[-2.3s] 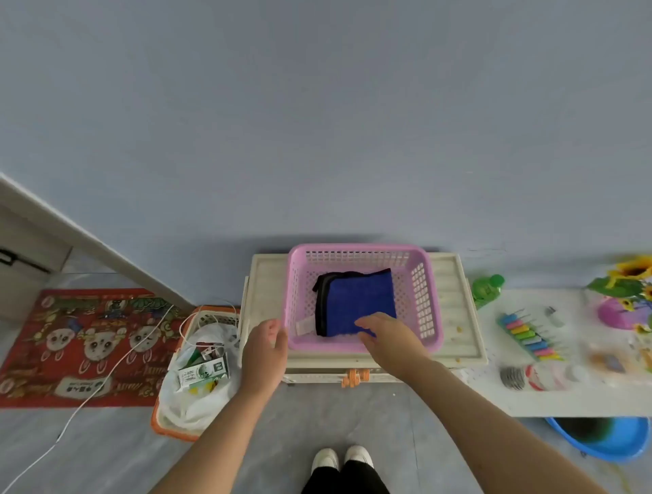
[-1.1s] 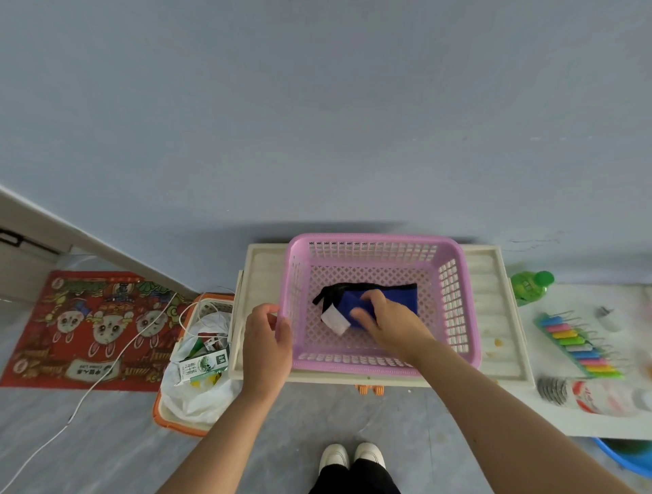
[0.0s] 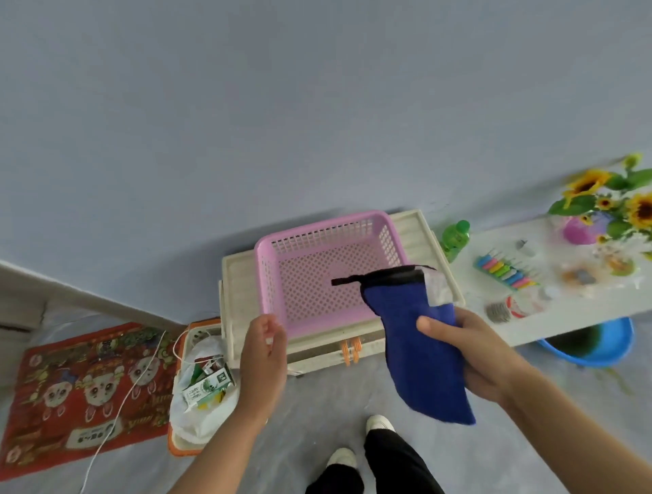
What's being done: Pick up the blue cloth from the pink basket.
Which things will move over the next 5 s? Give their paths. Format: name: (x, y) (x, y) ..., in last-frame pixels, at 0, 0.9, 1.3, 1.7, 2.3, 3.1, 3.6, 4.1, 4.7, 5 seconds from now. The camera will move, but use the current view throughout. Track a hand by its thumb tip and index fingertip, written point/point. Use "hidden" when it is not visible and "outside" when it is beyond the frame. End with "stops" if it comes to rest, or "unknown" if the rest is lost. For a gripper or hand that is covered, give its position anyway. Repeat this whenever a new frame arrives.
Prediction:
blue cloth with black trim: (420, 343) outside outside outside hidden hidden hidden hidden hidden hidden
left hand: (282, 323)/(282, 315) outside outside outside outside unknown
right hand: (415, 327)/(403, 316) outside outside outside unknown

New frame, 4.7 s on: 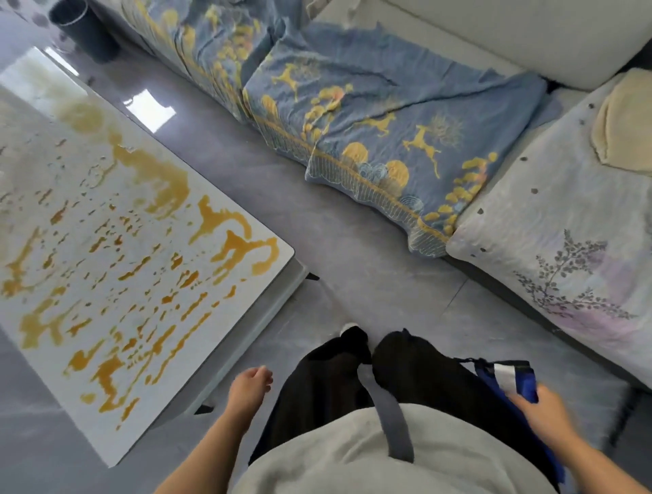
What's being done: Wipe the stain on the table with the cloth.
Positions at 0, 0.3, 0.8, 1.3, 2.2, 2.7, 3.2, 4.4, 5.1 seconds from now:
blue cloth with black trim: (519, 407) (519, 295) (431, 133) (368, 93) (226, 87) (198, 174) (189, 201) (253, 248) (261, 254)
left hand: (266, 370)/(275, 381) (270, 268)/(278, 279) (274, 264)/(287, 268) (229, 217)/(239, 214) (207, 267)/(213, 264) (247, 296)/(246, 305) (232, 301)/(223, 317) stops
right hand: (507, 400)/(513, 406) (508, 304)/(514, 307) (423, 129)/(431, 128) (363, 94)/(368, 95) (220, 91)/(221, 92) (202, 175)/(195, 171) (88, 265)/(83, 266) (273, 255)/(256, 270) (279, 262)/(263, 277)

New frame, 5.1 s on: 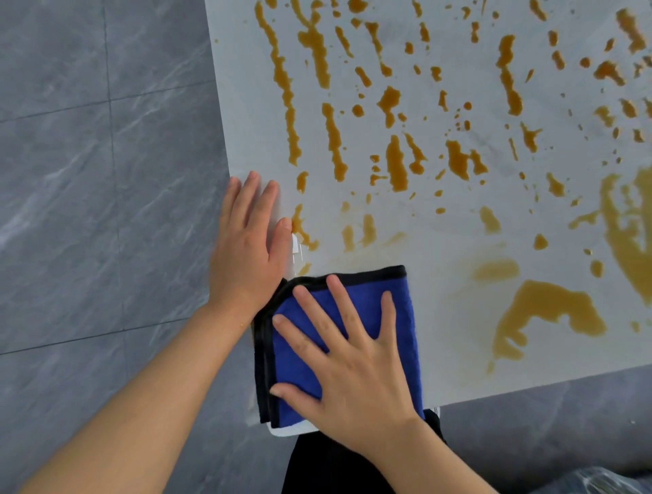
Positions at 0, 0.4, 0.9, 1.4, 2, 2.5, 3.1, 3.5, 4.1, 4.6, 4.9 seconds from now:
blue cloth with black trim: (338, 346) (410, 349) (487, 280) (456, 299) (511, 303) (560, 254) (363, 278) (357, 214) (370, 211) (396, 143) (426, 185)
right hand: (277, 379)/(287, 311) (333, 373)/(357, 303) (414, 294)/(436, 238) (392, 316)/(404, 258) (437, 319)/(449, 261) (483, 257)/(510, 203) (305, 304)/(317, 248) (297, 236)/(303, 177) (308, 232)/(320, 184) (338, 159)/(349, 111) (358, 203)/(376, 156)

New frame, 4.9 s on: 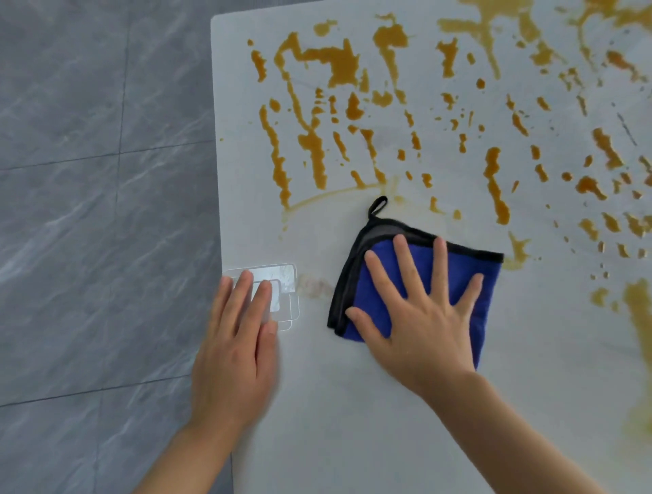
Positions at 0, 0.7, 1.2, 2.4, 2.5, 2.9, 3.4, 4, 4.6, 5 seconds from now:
blue cloth with black trim: (418, 293) (479, 287) (571, 250) (651, 338) outside (634, 436) (503, 355) (425, 287) (402, 267) (402, 272)
left hand: (269, 319)/(268, 280) (275, 320)/(267, 283) (275, 321)/(265, 283) (275, 320)/(262, 282) (275, 320)/(261, 282) (277, 321)/(262, 284) (279, 320)/(263, 281) (275, 320)/(265, 281) (269, 290)/(258, 255) (256, 157)/(243, 128)
right hand: (350, 309)/(369, 256) (411, 293)/(429, 244) (510, 241)/(532, 204) (582, 324)/(600, 275) (615, 365)/(636, 313) (551, 434)/(561, 376) (438, 368)/(445, 315) (367, 305)/(373, 251) (342, 283)/(354, 236) (346, 281)/(358, 248)

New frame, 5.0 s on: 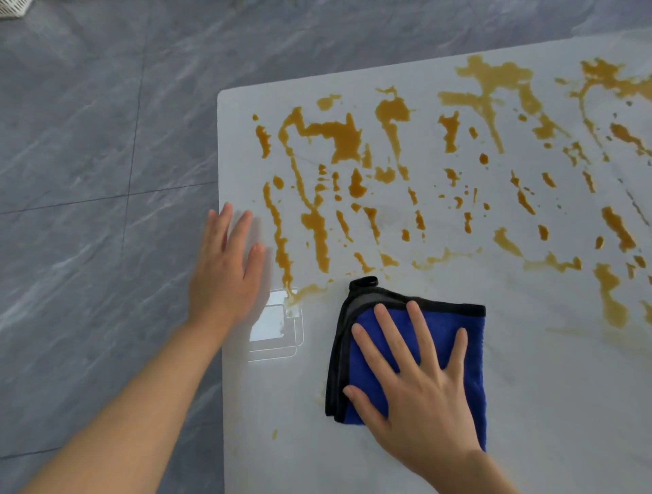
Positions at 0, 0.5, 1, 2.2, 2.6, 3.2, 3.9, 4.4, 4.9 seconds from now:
blue cloth with black trim: (409, 367) (391, 364) (326, 250) (389, 247) (487, 246) (542, 246) (600, 282) (626, 276) (438, 259)
right hand: (350, 379)/(362, 331) (333, 394)/(340, 332) (273, 262)/(284, 223) (338, 263)/(345, 225) (430, 248)/(448, 211) (487, 243)/(506, 208) (538, 283)/(565, 239) (568, 266)/(583, 232) (390, 273)/(395, 237)

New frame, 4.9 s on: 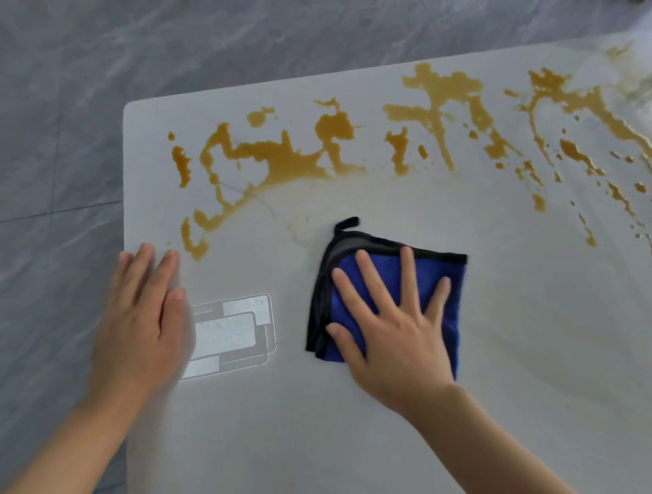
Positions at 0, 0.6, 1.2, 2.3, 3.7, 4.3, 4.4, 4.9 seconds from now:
blue cloth with black trim: (388, 304) (245, 251) (235, 225) (312, 125) (389, 133) (379, 176) (379, 176) (386, 127)
right hand: (334, 325)/(342, 277) (191, 276)/(182, 227) (181, 245)/(178, 199) (266, 129)/(274, 97) (345, 137)/(354, 105) (333, 186)/(341, 145) (333, 186)/(342, 145) (342, 134)/(347, 100)

